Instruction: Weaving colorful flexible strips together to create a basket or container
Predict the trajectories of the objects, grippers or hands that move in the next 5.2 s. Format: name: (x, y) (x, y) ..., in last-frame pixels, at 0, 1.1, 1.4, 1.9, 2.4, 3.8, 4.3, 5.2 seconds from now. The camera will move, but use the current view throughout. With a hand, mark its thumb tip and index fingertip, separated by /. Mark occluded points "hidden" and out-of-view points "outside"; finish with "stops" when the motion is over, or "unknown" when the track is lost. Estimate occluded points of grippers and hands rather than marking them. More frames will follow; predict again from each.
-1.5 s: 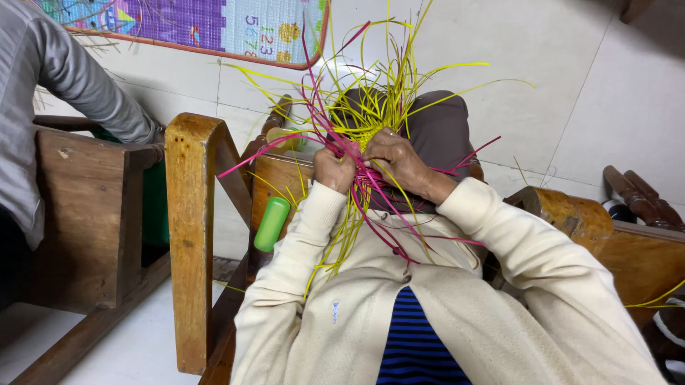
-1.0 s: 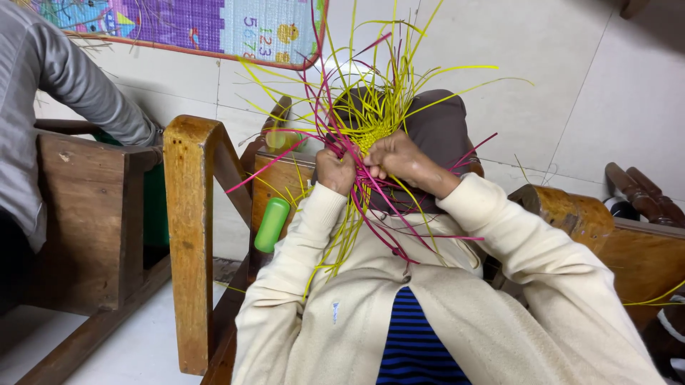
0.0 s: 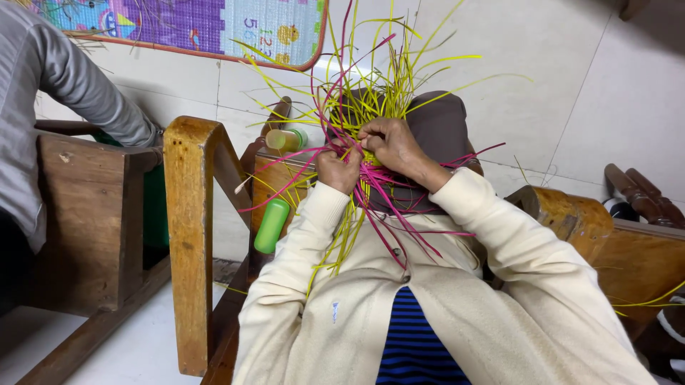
right hand: (361, 141)/(359, 138) (362, 126)/(355, 139) (366, 128)/(357, 130) (365, 142)/(359, 139) (362, 147)/(357, 140) (355, 153)/(341, 140) (359, 149)/(348, 140) (331, 120)/(328, 124)

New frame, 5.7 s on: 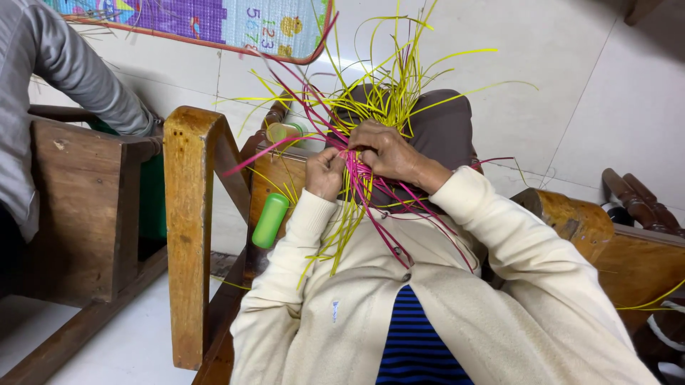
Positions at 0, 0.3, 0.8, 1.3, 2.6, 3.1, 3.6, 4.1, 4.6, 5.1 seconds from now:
left hand: (344, 157)/(350, 158) (340, 160)/(346, 158) (339, 166)/(344, 157) (339, 157)/(345, 152) (340, 157)/(348, 154) (348, 153)/(352, 149) (348, 144)/(358, 145) (353, 144)/(356, 147) (344, 146)/(349, 147) (344, 146)/(350, 149)
right hand: (356, 152)/(347, 149) (359, 155)/(347, 143) (342, 146)/(341, 147) (342, 129)/(347, 134) (340, 140)/(337, 140) (339, 145)/(342, 140) (349, 129)/(353, 129) (348, 127)/(353, 131) (346, 135)/(347, 138) (345, 139)/(343, 136)

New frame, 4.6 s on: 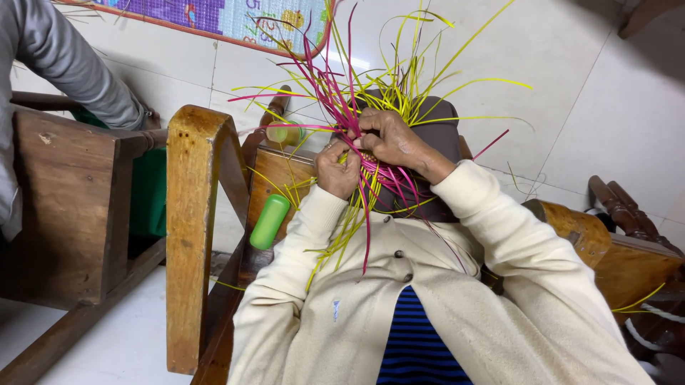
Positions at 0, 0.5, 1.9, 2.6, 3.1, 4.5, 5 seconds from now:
right hand: (356, 139)/(357, 142) (355, 143)/(352, 140) (348, 142)/(345, 143) (348, 150)/(352, 148) (371, 163)/(371, 164) (374, 138)/(371, 141) (368, 143)/(366, 141)

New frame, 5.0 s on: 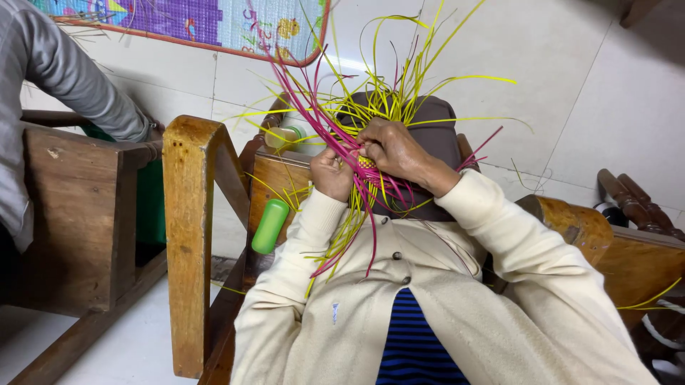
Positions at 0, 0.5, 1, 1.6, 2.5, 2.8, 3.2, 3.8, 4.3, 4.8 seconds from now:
left hand: (357, 150)/(357, 147) (354, 146)/(357, 147) (357, 149)/(358, 155) (369, 142)/(362, 138) (367, 138)/(363, 129) (368, 135)/(357, 141) (357, 144)/(363, 145) (360, 144)/(369, 144) (357, 145)/(364, 146) (355, 146)/(360, 146)
right hand: (360, 148)/(358, 145) (360, 152)/(364, 153) (366, 135)/(364, 137) (387, 208)/(390, 206) (364, 135)/(367, 138) (287, 208)/(296, 212) (382, 134)/(380, 129) (367, 119)/(370, 122) (369, 139)/(364, 140) (360, 141)/(362, 138)

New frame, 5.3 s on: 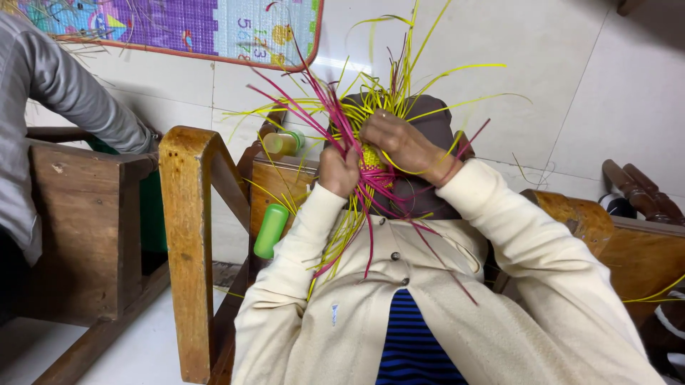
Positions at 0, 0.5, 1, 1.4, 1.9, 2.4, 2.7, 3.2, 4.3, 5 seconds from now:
left hand: (353, 148)/(358, 152) (356, 143)/(358, 148) (365, 146)/(355, 156) (353, 147)/(354, 151) (359, 146)/(359, 152) (356, 147)/(356, 154) (357, 145)/(358, 152) (362, 159)/(363, 164) (353, 166)/(354, 163) (339, 166)/(338, 164)
right hand: (365, 138)/(362, 140) (357, 136)/(361, 138) (370, 131)/(373, 137) (366, 131)/(366, 136) (361, 148)/(362, 144) (376, 149)/(359, 146) (373, 176)/(370, 190) (394, 203)/(397, 203) (375, 146)/(380, 144) (363, 156)/(361, 154)

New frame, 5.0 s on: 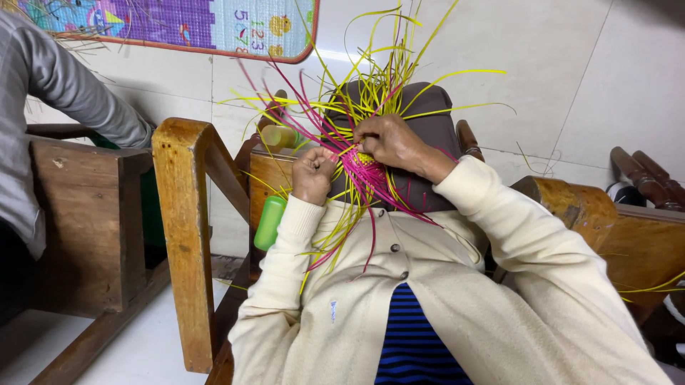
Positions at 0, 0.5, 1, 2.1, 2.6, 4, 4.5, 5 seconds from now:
left hand: (335, 156)/(334, 154) (343, 158)/(350, 160) (349, 149)/(352, 149) (350, 154)/(357, 153) (355, 155)/(353, 158) (355, 148)/(356, 151) (356, 144)/(361, 146) (329, 108)/(326, 115)
right hand: (358, 145)/(356, 143) (361, 143)/(341, 134) (366, 155)/(366, 151) (356, 151)/(350, 153) (346, 131)/(341, 132) (366, 138)/(365, 139) (373, 155)/(369, 159) (362, 173)/(366, 164)

